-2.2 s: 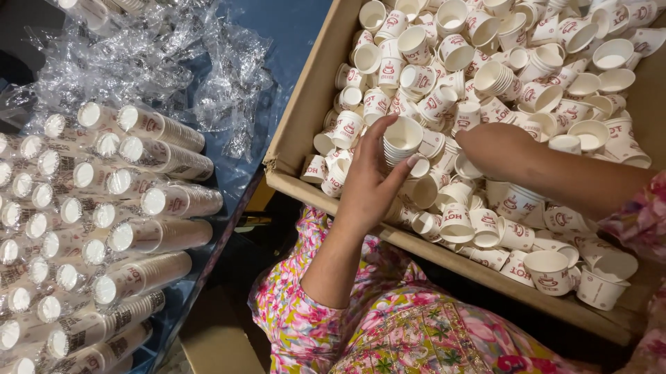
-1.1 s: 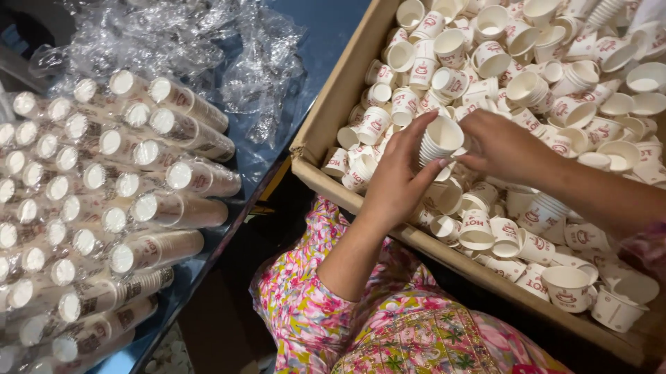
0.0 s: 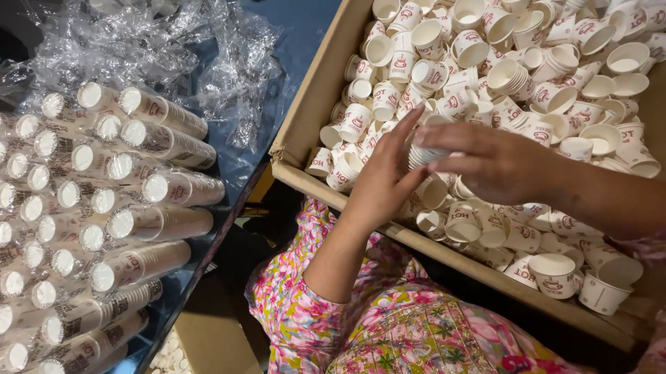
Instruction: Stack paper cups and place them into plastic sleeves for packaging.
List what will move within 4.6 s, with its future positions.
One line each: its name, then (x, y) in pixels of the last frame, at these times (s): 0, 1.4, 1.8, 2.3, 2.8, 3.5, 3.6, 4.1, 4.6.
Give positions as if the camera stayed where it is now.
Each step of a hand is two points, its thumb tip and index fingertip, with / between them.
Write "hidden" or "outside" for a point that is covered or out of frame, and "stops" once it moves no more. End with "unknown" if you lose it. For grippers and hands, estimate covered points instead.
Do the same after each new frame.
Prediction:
stack of nested paper cups: (425, 154) (419, 134) (424, 138) (402, 128) (411, 130) (428, 134) (428, 134) (425, 141) (401, 125)
white printed paper cup: hidden hidden (486, 97) (404, 116) (416, 118) hidden hidden hidden hidden
white printed paper cup: (456, 102) (456, 102) (456, 102) (456, 102) (456, 102) (456, 102) (455, 103) (450, 109) (409, 105)
left hand: (425, 171)/(418, 110) (419, 161)/(402, 108) (428, 165)/(412, 110) (414, 152)/(382, 99) (415, 157)/(394, 101) (426, 164)/(413, 111) (425, 163)/(411, 111) (428, 166)/(410, 120) (408, 151)/(382, 113)
right hand: (457, 165)/(435, 157) (435, 187)/(422, 165) (495, 104)/(491, 87) (437, 157)/(433, 140) (441, 164)/(428, 153) (474, 107)/(459, 83) (468, 125)/(451, 97) (465, 127)/(460, 81) (439, 165)/(423, 157)

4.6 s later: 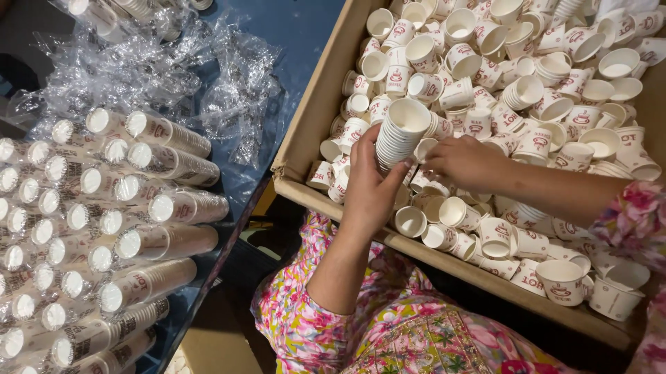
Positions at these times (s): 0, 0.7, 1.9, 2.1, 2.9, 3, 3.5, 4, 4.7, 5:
stack of nested paper cups: (401, 135) (407, 137) (411, 131) (413, 134) (415, 130) (416, 132) (447, 126) (469, 122) (465, 118) (346, 163)
white printed paper cup: (427, 152) (444, 102) hidden hidden hidden hidden hidden hidden hidden hidden
white printed paper cup: hidden hidden (462, 128) (479, 96) (425, 108) hidden hidden hidden hidden hidden
white printed paper cup: hidden hidden hidden hidden (451, 98) (453, 65) (460, 86) hidden hidden hidden
clear plastic sleeve: hidden hidden hidden hidden hidden hidden hidden hidden (221, 145) (256, 277)
left hand: (408, 161)/(382, 124) (411, 166)/(389, 126) (415, 160)/(390, 123) (416, 164)/(393, 126) (419, 161)/(395, 125) (419, 163)/(395, 128) (436, 172)/(420, 134) (261, 127)/(250, 122) (247, 178)/(199, 166) (274, 319)/(243, 312)
right hand: (439, 174)/(422, 166) (479, 106)/(476, 99) (466, 113)/(468, 105) (493, 77)/(493, 65) (455, 110)/(448, 92) (469, 90)/(467, 64) (449, 184)/(464, 94) (463, 156)/(497, 58) (460, 148)/(493, 45) (344, 222)/(348, 56)

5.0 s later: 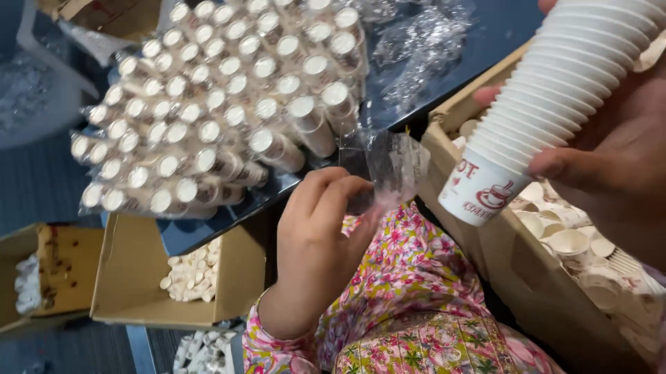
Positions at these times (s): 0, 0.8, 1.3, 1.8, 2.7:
stack of nested paper cups: (546, 104) (308, 203) (317, 205) (309, 247) (308, 266)
clear plastic sleeve: (387, 166) (286, 254) (301, 250) (287, 250) (309, 259)
left hand: (377, 211)/(362, 188) (315, 258)/(292, 241) (335, 254)/(268, 217) (334, 260)/(264, 239) (299, 243)/(292, 242)
right hand: (511, 155)/outside (323, 255)/(316, 178) (327, 253)/(324, 184) (323, 252)/(295, 215) (329, 269)/(301, 237)

